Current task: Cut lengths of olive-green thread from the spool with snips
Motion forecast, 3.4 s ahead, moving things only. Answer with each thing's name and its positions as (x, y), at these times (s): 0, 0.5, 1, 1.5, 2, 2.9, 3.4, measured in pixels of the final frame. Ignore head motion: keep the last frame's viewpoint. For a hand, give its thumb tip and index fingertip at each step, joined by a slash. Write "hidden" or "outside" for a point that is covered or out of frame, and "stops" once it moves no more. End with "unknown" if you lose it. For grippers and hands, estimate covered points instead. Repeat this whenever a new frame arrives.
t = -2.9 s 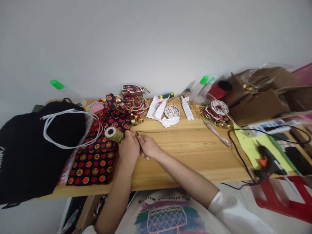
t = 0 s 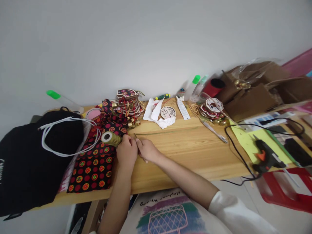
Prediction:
thread snips: (138, 144) (139, 144) (140, 143) (140, 141) (142, 145) (151, 135) (153, 129)
length of olive-green thread: (159, 134) (160, 134) (159, 133) (160, 132) (160, 133) (142, 134) (143, 135)
left hand: (132, 139)/(132, 141) (132, 141)/(133, 135) (135, 133)/(139, 135) (138, 133)/(136, 139) (138, 134)/(135, 140) (139, 134)/(137, 139) (143, 137)/(142, 141)
right hand: (136, 139)/(137, 155) (137, 139)/(136, 152) (137, 140)/(138, 153) (138, 139)/(140, 151) (139, 137)/(140, 150) (153, 127)/(148, 138) (145, 132)/(146, 135)

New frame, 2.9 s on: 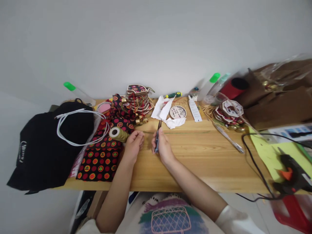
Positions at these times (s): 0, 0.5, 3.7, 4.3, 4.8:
thread snips: (158, 135) (161, 128) (251, 150) (248, 160) (226, 165)
length of olive-green thread: (149, 133) (150, 134) (190, 148) (194, 149) (191, 147)
left hand: (145, 132)/(143, 137) (150, 136)/(148, 140) (152, 152)/(152, 145) (158, 155)/(157, 146) (158, 155)/(156, 145)
right hand: (161, 127)/(154, 137) (152, 131)/(152, 134) (235, 153)/(234, 153) (240, 160)/(237, 156) (233, 170)/(229, 155)

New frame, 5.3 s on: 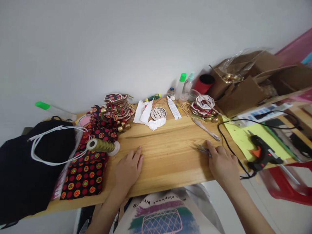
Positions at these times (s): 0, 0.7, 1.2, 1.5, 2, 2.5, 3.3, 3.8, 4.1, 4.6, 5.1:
thread snips: (204, 151) (190, 141) (187, 138) (188, 139) (189, 140) (189, 140) (188, 142) (186, 139) stops
length of olive-green thread: (173, 144) (162, 135) (160, 135) stops
left hand: (141, 157)/(140, 149) (132, 151)/(128, 142) (129, 151)/(126, 141) stops
right hand: (212, 153)/(208, 143) (200, 143)/(197, 134) (195, 140)/(194, 131) (196, 140)/(196, 130) (196, 141)/(196, 131) (196, 141)/(196, 130) (192, 140)/(192, 132) stops

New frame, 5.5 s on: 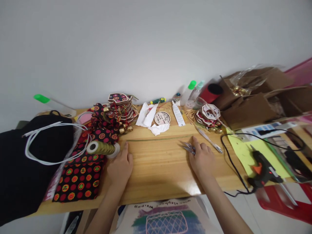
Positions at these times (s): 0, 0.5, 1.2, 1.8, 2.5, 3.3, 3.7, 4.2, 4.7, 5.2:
thread snips: (189, 148) (189, 148) (189, 148) (188, 147) (183, 165) (164, 159) (163, 159) (155, 165) (163, 160) (169, 158)
length of olive-green thread: (160, 140) (160, 140) (160, 140) (160, 139) (154, 151) (147, 159) (148, 158) (143, 156) (152, 158) (152, 164)
left hand: (127, 153)/(123, 144) (127, 153)/(124, 144) (127, 153)/(124, 144) (126, 153)/(124, 144) (128, 154)/(127, 142) (131, 155)/(140, 146) (115, 152)/(138, 143) (121, 148)/(141, 140) (126, 148)/(146, 140) (148, 167)/(148, 163)
right hand: (193, 148)/(194, 139) (192, 148)/(194, 137) (193, 147)/(194, 138) (193, 147)/(193, 138) (178, 162)/(174, 157) (153, 163)/(151, 162) (153, 165)/(152, 161) (146, 167)/(144, 158) (153, 163)/(154, 165) (162, 163)/(161, 158)

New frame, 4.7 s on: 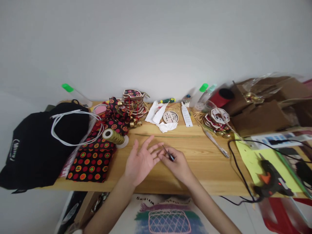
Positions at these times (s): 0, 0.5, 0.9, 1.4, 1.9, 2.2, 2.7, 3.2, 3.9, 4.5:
thread snips: (169, 155) (175, 155) (172, 158) (175, 155) (175, 155) (170, 157) (176, 157) (180, 154) (238, 146) (224, 146)
length of olive-green thread: (159, 152) (158, 158) (161, 161) (161, 160) (158, 156) (159, 158) (158, 156) (140, 139) (180, 142) (171, 148)
left hand: (137, 138)/(155, 135) (154, 160)/(154, 156) (158, 162)/(156, 164) (156, 161)/(151, 163) (155, 153)/(153, 152) (159, 154)/(157, 154) (151, 152)/(151, 153) (111, 124)/(112, 121) (140, 142)/(140, 146) (125, 153)/(126, 154)
right hand: (160, 156)/(160, 159) (168, 159)/(167, 154) (162, 164)/(164, 166) (166, 161)/(168, 164) (166, 159)/(163, 160) (160, 161)/(161, 165) (164, 162)/(166, 165) (168, 159)/(169, 162) (220, 145)/(220, 146) (216, 148)/(215, 149)

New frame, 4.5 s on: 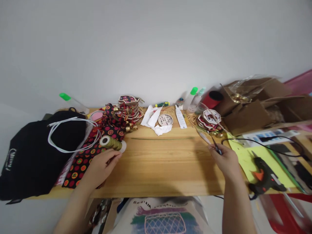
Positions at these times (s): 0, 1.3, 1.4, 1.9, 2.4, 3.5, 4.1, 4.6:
thread snips: (216, 146) (223, 147) (219, 147) (206, 156) (179, 163) (187, 164) (203, 141) (201, 139)
length of olive-green thread: (166, 150) (169, 143) (167, 143) (169, 155) (165, 160) (171, 160) (164, 139) (163, 139)
left hand: (121, 156)/(122, 157) (130, 148)/(130, 141) (127, 147)/(127, 140) (146, 173)/(154, 165) (163, 160)/(166, 166) (165, 160)/(164, 166) (130, 144)/(130, 146) (127, 143)/(126, 144)
right hand: (209, 147)/(208, 149) (212, 146)/(212, 147) (208, 146)/(209, 147) (189, 156)/(189, 159) (169, 165)/(167, 166) (176, 161)/(177, 163) (202, 144)/(202, 143) (199, 141)/(200, 140)

